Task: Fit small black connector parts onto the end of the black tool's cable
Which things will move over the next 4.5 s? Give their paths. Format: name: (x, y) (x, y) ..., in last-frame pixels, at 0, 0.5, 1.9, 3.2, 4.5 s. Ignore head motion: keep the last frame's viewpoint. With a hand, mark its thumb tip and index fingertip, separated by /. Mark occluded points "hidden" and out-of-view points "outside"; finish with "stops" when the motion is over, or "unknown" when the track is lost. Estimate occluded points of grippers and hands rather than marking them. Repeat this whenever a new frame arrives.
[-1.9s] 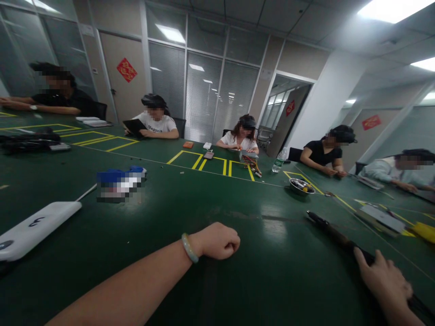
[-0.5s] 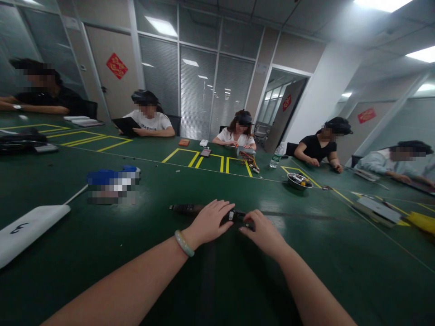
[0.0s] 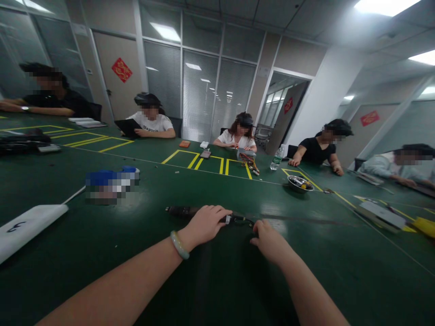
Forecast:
left hand: (225, 223)/(232, 213) (219, 229)/(226, 219) (233, 236)/(233, 231) (234, 236)/(231, 234) (231, 232)/(231, 231)
right hand: (255, 241)/(255, 234) (255, 238)/(259, 240) (242, 232)/(242, 233) (239, 233)/(239, 235) (236, 232)/(234, 231)

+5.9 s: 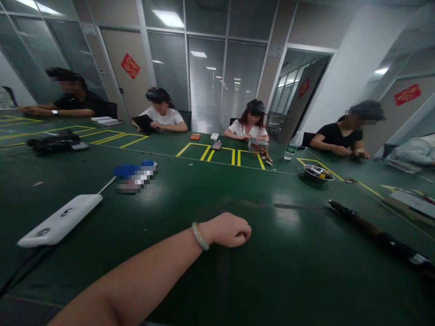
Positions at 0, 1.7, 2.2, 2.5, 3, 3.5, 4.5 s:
black electric screwdriver with cable: (374, 233) hidden (254, 207) (229, 204) (223, 205) (199, 209) (202, 214)
left hand: (245, 238)/(245, 242) (248, 237)/(248, 240) (252, 222)/(258, 216) (247, 209)/(250, 202) (247, 217)/(252, 205) (225, 218)/(229, 209) (240, 225)/(239, 223)

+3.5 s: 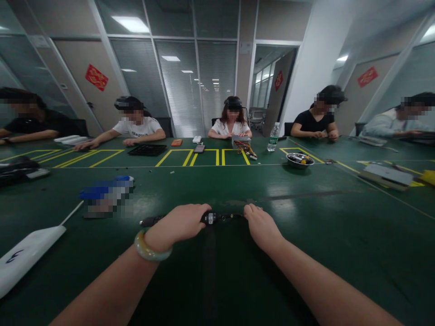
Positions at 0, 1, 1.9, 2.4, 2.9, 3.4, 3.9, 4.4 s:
left hand: (207, 225)/(211, 214) (224, 228)/(223, 226) (225, 228)/(224, 225) (234, 233)/(231, 226) (232, 224)/(228, 225) (232, 225)/(228, 224) (223, 224)/(221, 219) (227, 228)/(226, 225)
right hand: (250, 213)/(246, 216) (252, 204)/(249, 203) (238, 221)/(236, 222) (238, 225)/(233, 224) (237, 222)/(229, 219) (240, 219)/(235, 220) (248, 206)/(242, 206) (243, 214)/(239, 215)

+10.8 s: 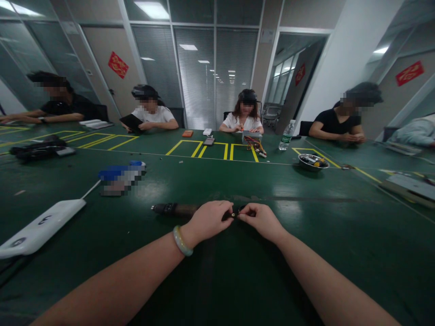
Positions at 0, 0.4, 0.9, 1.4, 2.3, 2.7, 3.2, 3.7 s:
right hand: (241, 216)/(241, 217) (240, 217)/(241, 218) (241, 217)/(241, 218) (240, 217)/(241, 218) (238, 213)/(236, 213) stops

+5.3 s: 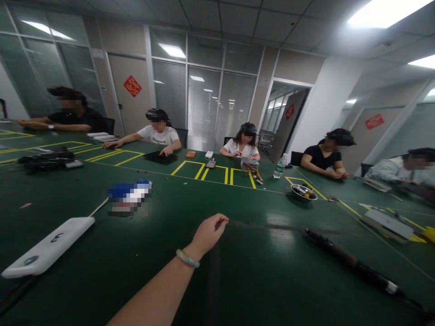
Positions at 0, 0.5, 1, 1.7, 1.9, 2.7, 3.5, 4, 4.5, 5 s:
black electric screwdriver with cable: (348, 260) (319, 248) (305, 243) (193, 230) stops
left hand: (225, 223)/(228, 222) (228, 222)/(231, 222) (235, 231)/(240, 224) (228, 224)/(230, 218) (232, 235)/(229, 227) (230, 241)/(229, 236) (231, 240)/(230, 239) (232, 240)/(230, 236) stops

